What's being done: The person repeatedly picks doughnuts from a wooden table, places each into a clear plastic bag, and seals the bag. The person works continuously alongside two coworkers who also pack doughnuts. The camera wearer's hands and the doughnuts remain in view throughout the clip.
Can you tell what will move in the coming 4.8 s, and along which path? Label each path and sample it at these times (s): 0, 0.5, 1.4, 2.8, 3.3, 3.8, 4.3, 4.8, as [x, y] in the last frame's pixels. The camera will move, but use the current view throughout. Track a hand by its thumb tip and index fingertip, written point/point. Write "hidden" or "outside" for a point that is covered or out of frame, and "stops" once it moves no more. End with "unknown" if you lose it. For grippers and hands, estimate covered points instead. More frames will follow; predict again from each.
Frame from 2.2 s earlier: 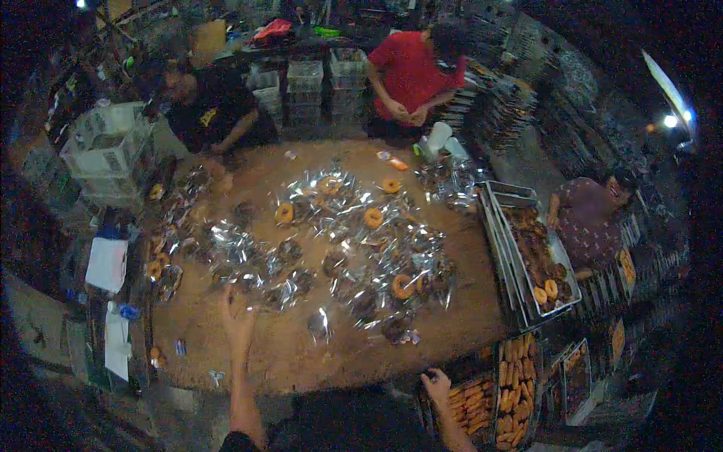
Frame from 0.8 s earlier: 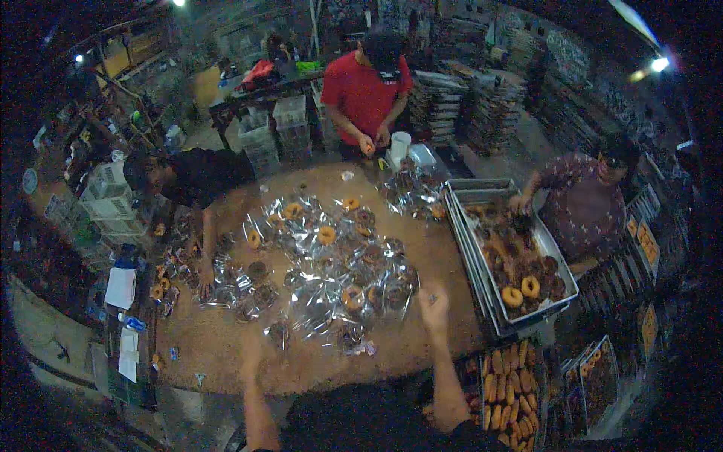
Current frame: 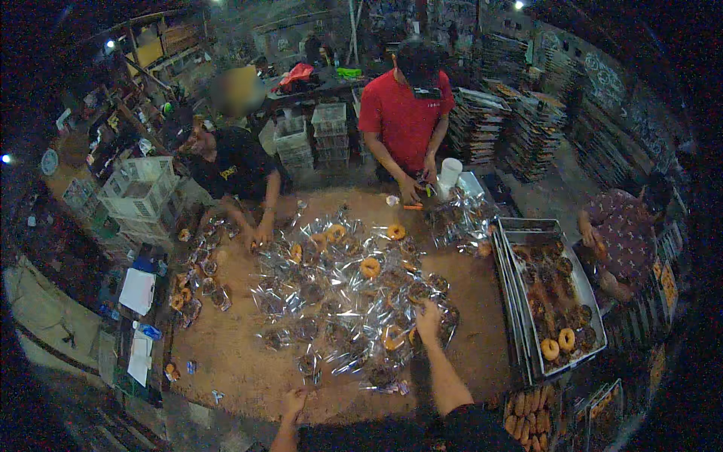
chocolate doughnut in clear bag: [420, 293] [436, 285] [374, 405] [373, 407] [371, 406] [385, 408] [389, 421] [365, 418]
small orange and metal stapler: [420, 308] [426, 297] [398, 391] [395, 390] [387, 385] [399, 400] [411, 402] [386, 408]
left hand: [305, 393]/[296, 390] [308, 401]/[294, 394] [375, 393]/[379, 386] [373, 387]/[379, 383] [364, 382]/[367, 383] [385, 403]/[384, 392] [390, 408]/[390, 396] [363, 408]/[364, 403]
right hand: [419, 310]/[421, 303] [419, 295]/[424, 295] [381, 389]/[384, 386] [375, 395]/[379, 381] [372, 387]/[370, 377] [384, 403]/[384, 397] [397, 397]/[398, 393] [369, 407]/[373, 402]

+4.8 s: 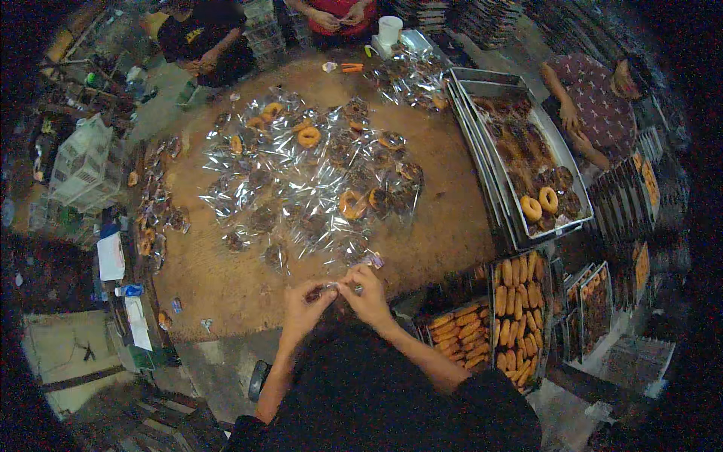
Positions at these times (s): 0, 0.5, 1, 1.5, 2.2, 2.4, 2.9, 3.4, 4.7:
chocolate doughnut in clear bag: [336, 305] [293, 308] [305, 306] [351, 302] [327, 300] [314, 314] [302, 306] hidden hidden
small orange and metal stapler: [356, 288] [387, 264] [394, 254] [376, 285] [349, 283] [333, 285] [365, 287] [425, 335] hidden
small purple paper label: hidden [376, 261] [381, 250] [346, 284] [332, 287] [319, 291] hidden hidden hidden
left hand: [330, 293]/[330, 287] [284, 296]/[285, 294] [302, 295]/[299, 286] [344, 290]/[343, 278] [328, 290]/[325, 283] [316, 293]/[312, 286] [302, 285]/[310, 283] [249, 249]/[244, 251] [293, 292]/[281, 270]
right hand: [336, 291]/[339, 284] [380, 261]/[387, 260] [381, 249]/[385, 247] [355, 285]/[353, 277] [348, 254]/[336, 256] [339, 255]/[328, 270] [368, 252]/[367, 245] [420, 317]/[421, 320] [335, 276]/[332, 272]

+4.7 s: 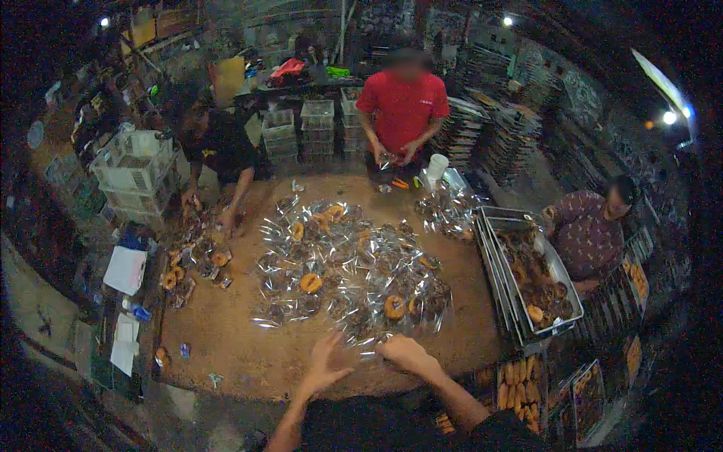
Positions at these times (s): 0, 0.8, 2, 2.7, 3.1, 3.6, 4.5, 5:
chocolate doughnut in clear bag: [373, 348] [351, 369] [332, 364] [321, 367] [308, 375] [265, 388] [278, 389] [282, 384]
small orange and metal stapler: hidden [376, 340] [344, 354] [341, 360] [339, 360] hidden hidden hidden
left hand: [348, 363]/[343, 342] [339, 347]/[342, 348] [329, 351]/[326, 349] [320, 362]/[321, 355] [301, 361]/[301, 361] [256, 380]/[264, 379] [266, 376]/[271, 375] [273, 369]/[276, 367]
right hand: [383, 356]/[380, 353] [365, 335]/[369, 334] [331, 358]/[332, 352] [324, 359]/[326, 357] [329, 358]/[331, 356] [369, 366]/[376, 364] [389, 362]/[393, 363] [401, 361]/[406, 362]

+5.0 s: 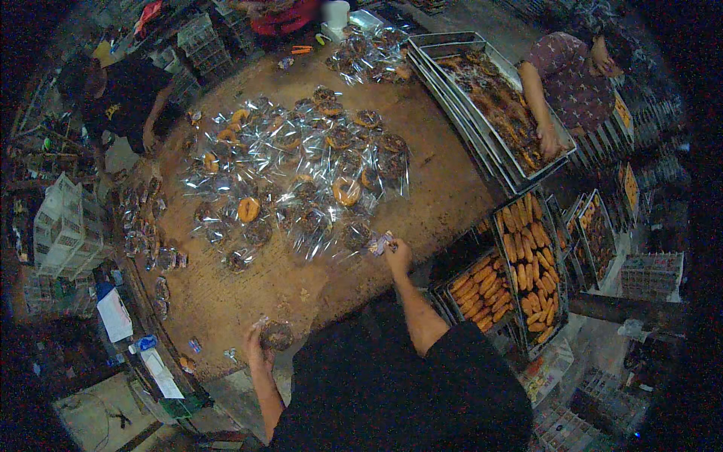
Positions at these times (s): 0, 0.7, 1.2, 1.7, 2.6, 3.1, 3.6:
chocolate doughnut in clear bag: [276, 336] [293, 328] [295, 311] [301, 326] [294, 321] [317, 307] [313, 297]
small orange and metal stapler: hidden hidden [362, 231] [318, 299] [311, 296] [323, 273] [334, 257]
small purple paper label: [385, 240] [387, 247] [343, 235] [294, 307] [283, 305] [299, 288] [300, 280]
left hand: [259, 327]/[261, 322] [274, 323]/[273, 319] [282, 304]/[272, 290] [284, 312]/[284, 305] [282, 309]/[279, 305] [297, 291]/[296, 287] [300, 287]/[297, 286]
right hand: [384, 244]/[390, 243] [386, 249]/[391, 247] [347, 238]/[347, 228] [301, 308]/[300, 297] [288, 305]/[288, 292] [306, 289]/[311, 282] [312, 235]/[311, 235]

